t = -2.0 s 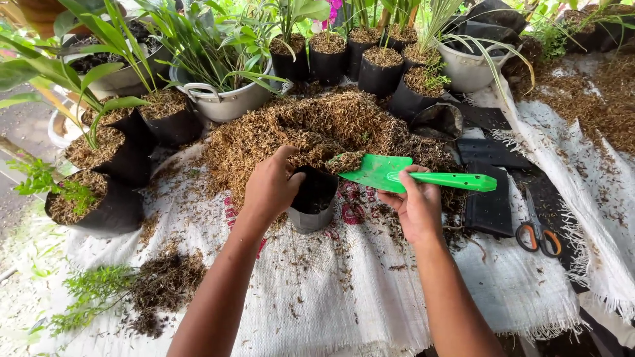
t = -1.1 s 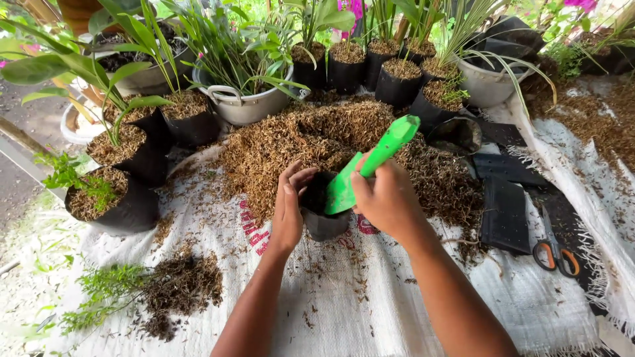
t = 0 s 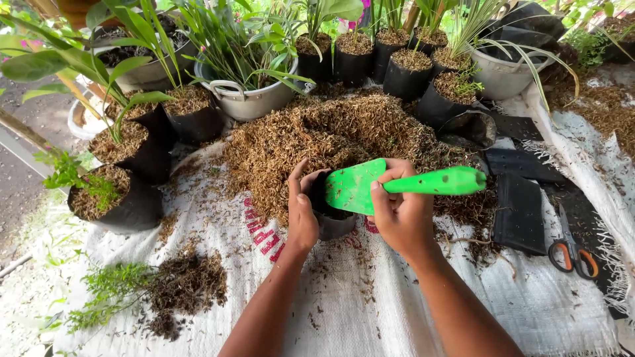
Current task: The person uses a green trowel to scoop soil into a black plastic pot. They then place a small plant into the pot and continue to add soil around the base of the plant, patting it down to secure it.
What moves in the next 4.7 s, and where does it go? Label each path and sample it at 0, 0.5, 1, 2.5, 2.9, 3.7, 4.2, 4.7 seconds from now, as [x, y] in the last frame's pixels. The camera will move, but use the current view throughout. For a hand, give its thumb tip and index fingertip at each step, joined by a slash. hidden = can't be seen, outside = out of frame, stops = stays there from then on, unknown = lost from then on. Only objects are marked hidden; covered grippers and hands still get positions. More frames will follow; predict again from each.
green plastic trowel: [395, 184] [426, 189] [387, 194] [429, 194] [415, 171] [373, 160] [369, 161] [362, 165]
left hand: [298, 195]/[305, 160] [310, 214]/[320, 178] [335, 221]/[324, 218] [310, 205]/[321, 199] [308, 206]/[321, 195] [353, 184]/[324, 210] [329, 176]/[321, 183] [312, 182]/[323, 163]
right hand: [376, 183]/[383, 184] [408, 181]/[431, 174] [367, 189]/[375, 186] [417, 189]/[418, 192] [401, 177]/[408, 169] [369, 170]/[365, 165] [364, 173]/[362, 171] [359, 177]/[358, 175]

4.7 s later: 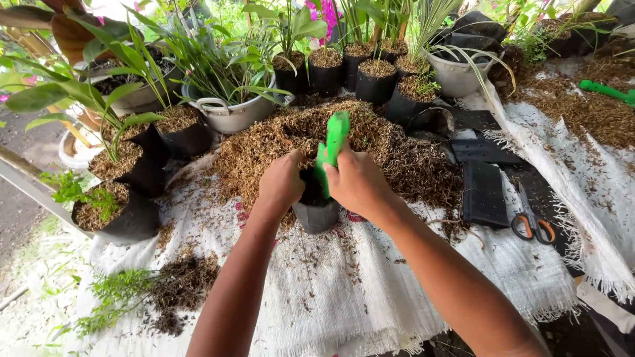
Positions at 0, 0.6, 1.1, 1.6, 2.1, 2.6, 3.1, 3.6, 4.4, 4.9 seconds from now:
green plastic trowel: [331, 157] [340, 154] [335, 150] [331, 149] [334, 158] [330, 151] [326, 162] [331, 156] [317, 142] [323, 143]
left hand: [294, 180]/[302, 163] [300, 183]/[305, 178] [282, 193]/[289, 178] [280, 192]/[291, 173] [299, 181]/[302, 171] [295, 191]/[297, 176] [292, 173]/[299, 155] [296, 197]/[299, 166] [336, 210]/[327, 219] [332, 217]/[331, 215]
right hand: [330, 167]/[329, 166] [339, 162]/[339, 161] [333, 160]/[333, 152] [329, 159]/[329, 150] [336, 171]/[336, 149] [335, 166]/[331, 151] [319, 171]/[320, 167] [330, 167]/[327, 159] [329, 163]/[323, 140] [333, 167]/[325, 142]

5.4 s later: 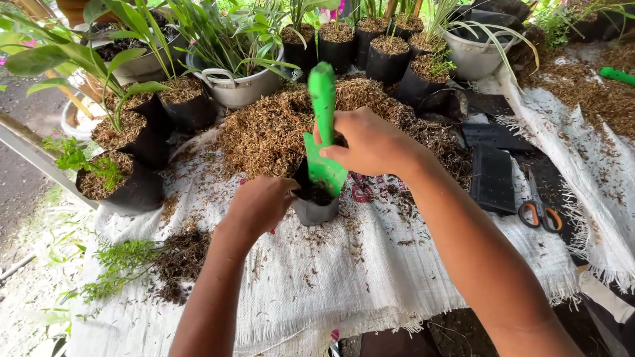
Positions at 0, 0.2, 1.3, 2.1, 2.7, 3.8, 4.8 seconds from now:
green plastic trowel: [325, 139] [321, 143] [311, 151] [336, 137] [325, 140] [450, 136] [383, 166]
black plastic polybag pot: [315, 198] [316, 203] [317, 203] [312, 197] [312, 194] [315, 194] [311, 183]
left hand: [291, 197]/[301, 187] [299, 219]/[310, 206] [306, 209]/[313, 203] [295, 171]/[290, 155] [290, 172]/[291, 171] [319, 168]/[328, 164] [307, 162]/[300, 144]
right hand: [322, 145]/[316, 133] [315, 159]/[308, 142] [305, 167]/[303, 155] [331, 151]/[330, 141] [326, 149]/[325, 123] [434, 137]/[441, 131] [376, 165]/[378, 162]

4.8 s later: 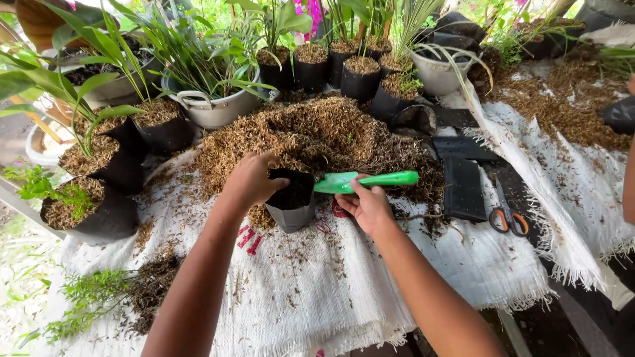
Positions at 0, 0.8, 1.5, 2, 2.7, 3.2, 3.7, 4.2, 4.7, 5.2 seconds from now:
green plastic trowel: [361, 181] [336, 150] [307, 161] [338, 151] [362, 139] [357, 139] [386, 165] [352, 178] [392, 153] [317, 165]
left hand: [286, 181]/[279, 163] [274, 173]/[274, 173] [277, 161]/[276, 153] [287, 146]/[278, 127] [273, 196]/[288, 164] [280, 201]/[293, 162] [295, 214]/[292, 216] [295, 227]/[288, 224] [309, 195]/[292, 207] [272, 185]/[272, 200]
right hand: [354, 180]/[356, 177] [330, 156]/[330, 147] [303, 165]/[303, 165] [332, 159]/[333, 149] [353, 145]/[358, 138] [347, 145]/[353, 137] [379, 167]/[383, 161] [342, 177]/[346, 179] [386, 153]/[389, 149] [316, 172]/[316, 164]

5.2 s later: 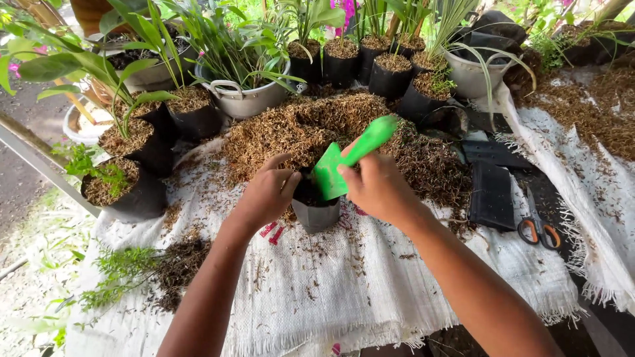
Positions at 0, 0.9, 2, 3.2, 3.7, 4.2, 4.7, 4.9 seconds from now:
left hand: [300, 177]/[298, 192] [305, 166]/[296, 193] [307, 157]/[296, 185] [294, 186]/[296, 177] [301, 168]/[303, 174] [307, 168]/[308, 168] [304, 180]/[308, 167] [304, 195]/[313, 166]
right hand: [346, 167]/[346, 159] [342, 158]/[340, 152] [342, 166]/[343, 167] [340, 171]/[341, 169] [334, 168]/[336, 168] [342, 164]/[348, 168] [346, 162]/[353, 168] [341, 163]/[346, 162]

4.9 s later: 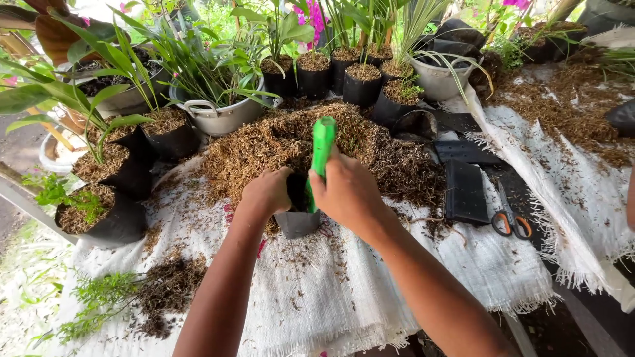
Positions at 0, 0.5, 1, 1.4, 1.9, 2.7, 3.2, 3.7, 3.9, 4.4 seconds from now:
green plastic trowel: [317, 167] [306, 162] [319, 166] [311, 168] [311, 161] [311, 168] [313, 169] [314, 173] [322, 167] [380, 197]
left hand: [284, 206]/[292, 176] [273, 194]/[277, 170] [274, 178]/[278, 176] [269, 174]/[283, 159] [269, 184]/[266, 163] [276, 233]/[280, 216] [280, 228]/[290, 195] [270, 231]/[272, 214] [266, 237]/[273, 216] [275, 236]/[286, 217]
right hand: [313, 171]/[318, 170] [306, 169]/[311, 172] [312, 167]/[321, 176] [302, 169]/[310, 175] [309, 167]/[311, 158] [316, 174]/[317, 171] [311, 173]/[314, 165] [309, 172]/[312, 162] [315, 168]/[323, 160] [378, 199]/[371, 198]

